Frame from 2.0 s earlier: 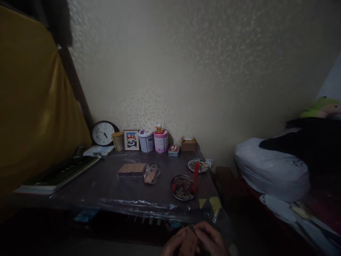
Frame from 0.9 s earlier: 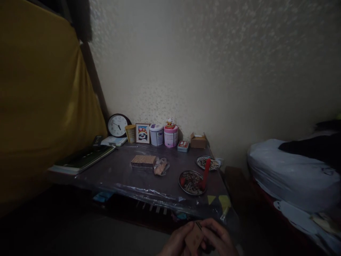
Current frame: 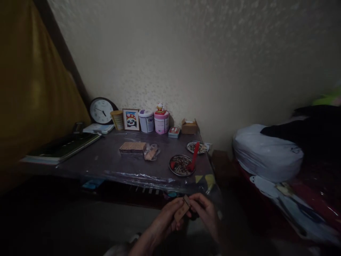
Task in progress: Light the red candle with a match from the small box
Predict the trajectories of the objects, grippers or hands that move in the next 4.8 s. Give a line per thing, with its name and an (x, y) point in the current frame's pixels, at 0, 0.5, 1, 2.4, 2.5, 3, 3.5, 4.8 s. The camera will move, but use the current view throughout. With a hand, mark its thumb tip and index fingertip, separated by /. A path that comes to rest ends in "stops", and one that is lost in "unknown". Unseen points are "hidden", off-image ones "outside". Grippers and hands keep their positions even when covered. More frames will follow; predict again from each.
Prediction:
left hand: (183, 198)/(190, 203) (184, 201)/(189, 201) (184, 201)/(186, 197) (186, 203)/(189, 204) (186, 203)/(189, 205) (186, 205)/(190, 206) (185, 201)/(190, 203) (183, 198)/(187, 196)
right hand: (190, 198)/(189, 202) (190, 200)/(189, 203) (188, 201)/(186, 205) (187, 206)/(184, 208) (187, 207)/(184, 209) (188, 208)/(183, 209) (187, 203)/(184, 206) (185, 197)/(182, 201)

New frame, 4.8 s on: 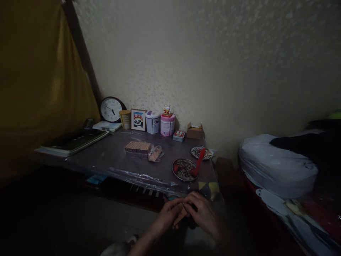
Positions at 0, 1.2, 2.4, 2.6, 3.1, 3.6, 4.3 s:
small brown matchbox: (181, 214) (182, 217) (181, 217) (181, 218) (180, 207) (176, 198) (178, 199)
left hand: (185, 204)/(189, 202) (185, 208)/(191, 206) (183, 208)/(189, 206) (184, 207)/(190, 207) (181, 200)/(183, 194) (176, 194)/(175, 187) (175, 192)/(175, 194)
right hand: (187, 204)/(184, 207) (189, 208)/(187, 213) (189, 210)/(187, 216) (189, 209)/(188, 215) (197, 197)/(192, 199) (180, 211)/(179, 214) (186, 205)/(185, 208)

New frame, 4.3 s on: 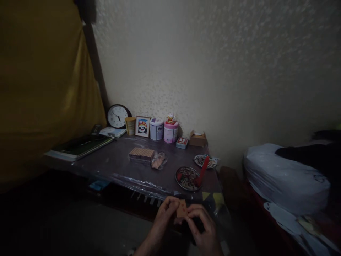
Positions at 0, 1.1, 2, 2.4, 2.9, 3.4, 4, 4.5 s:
small brown matchbox: (181, 210) (186, 208) (185, 206) (186, 205) (186, 204) (189, 202) (192, 202) (186, 202)
wooden match: hidden hidden (204, 198) (205, 198) (196, 201) (196, 201) (207, 202) (214, 196)
left hand: (178, 201)/(178, 204) (183, 212)/(185, 201) (182, 211)/(185, 201) (184, 210)/(186, 200) (183, 209)/(186, 199) (185, 205)/(187, 199) (189, 203)/(191, 199) (184, 202)/(187, 198)
right hand: (189, 216)/(189, 220) (193, 212)/(192, 216) (201, 203)/(202, 198) (205, 200)/(205, 196) (201, 203)/(198, 201) (199, 208)/(196, 202) (212, 210)/(208, 206) (222, 200)/(218, 200)

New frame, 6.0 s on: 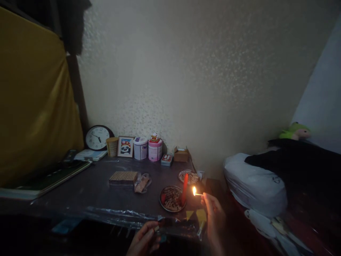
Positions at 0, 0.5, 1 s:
wooden match: (199, 194) (197, 182) (194, 176)
right hand: (206, 195)/(203, 195) (204, 185)/(204, 185) (200, 179)/(199, 179)

